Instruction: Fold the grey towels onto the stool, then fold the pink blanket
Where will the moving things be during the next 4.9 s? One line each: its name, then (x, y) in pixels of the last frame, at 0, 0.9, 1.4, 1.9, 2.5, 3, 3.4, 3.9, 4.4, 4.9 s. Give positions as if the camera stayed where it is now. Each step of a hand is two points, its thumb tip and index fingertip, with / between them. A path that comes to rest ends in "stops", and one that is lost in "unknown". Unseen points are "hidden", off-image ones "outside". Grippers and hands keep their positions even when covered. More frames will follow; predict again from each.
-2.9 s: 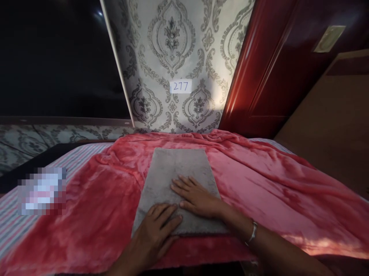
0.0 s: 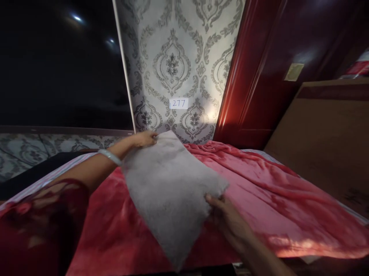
grey folded towel: (170, 188) (171, 189) (172, 189) (173, 191) (170, 195) stops
right hand: (205, 195)/(201, 187) (216, 204)/(212, 193) (204, 197)/(201, 187) (201, 205)/(198, 185) (173, 203)/(166, 189) (188, 165)/(187, 160) (187, 165)/(186, 158) (165, 192)/(156, 181) (174, 164)/(173, 159) (146, 200)/(136, 193)

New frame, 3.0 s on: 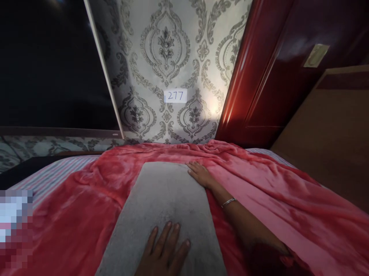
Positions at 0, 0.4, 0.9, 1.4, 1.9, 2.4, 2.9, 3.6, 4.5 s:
left hand: (182, 263)/(187, 242) outside/(191, 247) outside/(172, 266) unknown
right hand: (188, 171)/(186, 164) (186, 171)/(185, 162) (158, 213)/(147, 198) (170, 170)/(170, 164) (133, 227)/(121, 216) (146, 174)/(145, 167) (151, 178)/(148, 167) (188, 181)/(184, 170) outside/(142, 258)

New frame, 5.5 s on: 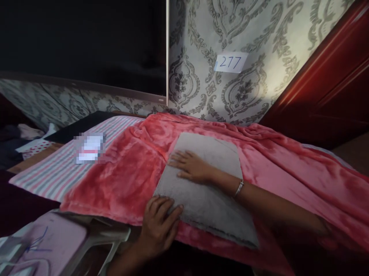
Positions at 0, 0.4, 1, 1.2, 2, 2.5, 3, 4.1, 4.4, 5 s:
left hand: (174, 216)/(182, 208) (172, 212)/(181, 207) (229, 238)/(242, 229) (225, 238)/(237, 229) (233, 231)/(238, 218) (220, 209)/(240, 206) (219, 169)/(226, 157) (203, 161)/(207, 151) (198, 144)/(199, 136) (201, 144)/(201, 134)
right hand: (176, 176)/(168, 164) (189, 141)/(189, 134) (219, 205)/(207, 187) (217, 181)/(209, 165) (217, 147)/(216, 140) (206, 180)/(198, 163) (201, 226)/(185, 199) (183, 218)/(170, 195) (185, 218)/(170, 196) (196, 201)/(185, 185)

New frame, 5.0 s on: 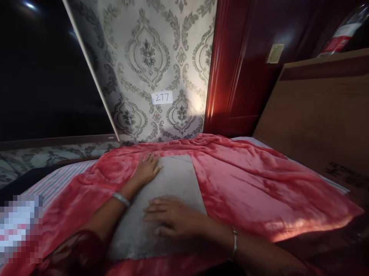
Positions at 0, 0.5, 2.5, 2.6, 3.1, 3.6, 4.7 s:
grey folded towel: (164, 199) (164, 199) (163, 202) (163, 202) (163, 196) (175, 173) (178, 193)
left hand: (161, 168)/(160, 159) (188, 234)/(203, 215) unknown
right hand: (155, 231)/(144, 219) (177, 179)/(172, 170) (192, 190)/(188, 192) (191, 191)/(187, 190) unknown

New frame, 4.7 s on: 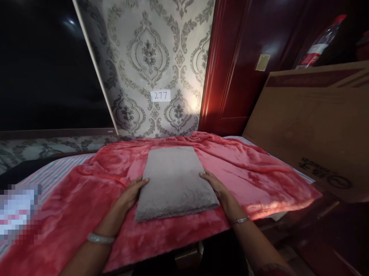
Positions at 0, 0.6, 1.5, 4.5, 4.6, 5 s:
grey folded towel: (174, 182) (176, 182) (174, 180) (176, 172) stops
right hand: (199, 175)/(195, 170) (200, 175)/(195, 169) (199, 174)/(193, 167) (203, 178)/(203, 162) (206, 181)/(204, 167) (191, 186)/(189, 171)

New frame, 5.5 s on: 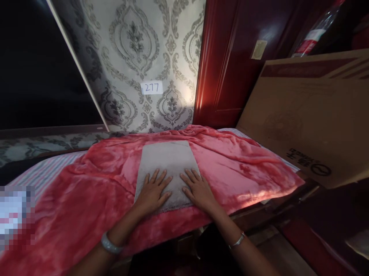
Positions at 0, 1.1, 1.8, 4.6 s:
left hand: (168, 192)/(172, 178) (187, 156)/(190, 148) (178, 159)/(181, 153) outside
right hand: (183, 189)/(179, 175) (175, 194)/(171, 179) (174, 199)/(171, 182) unknown

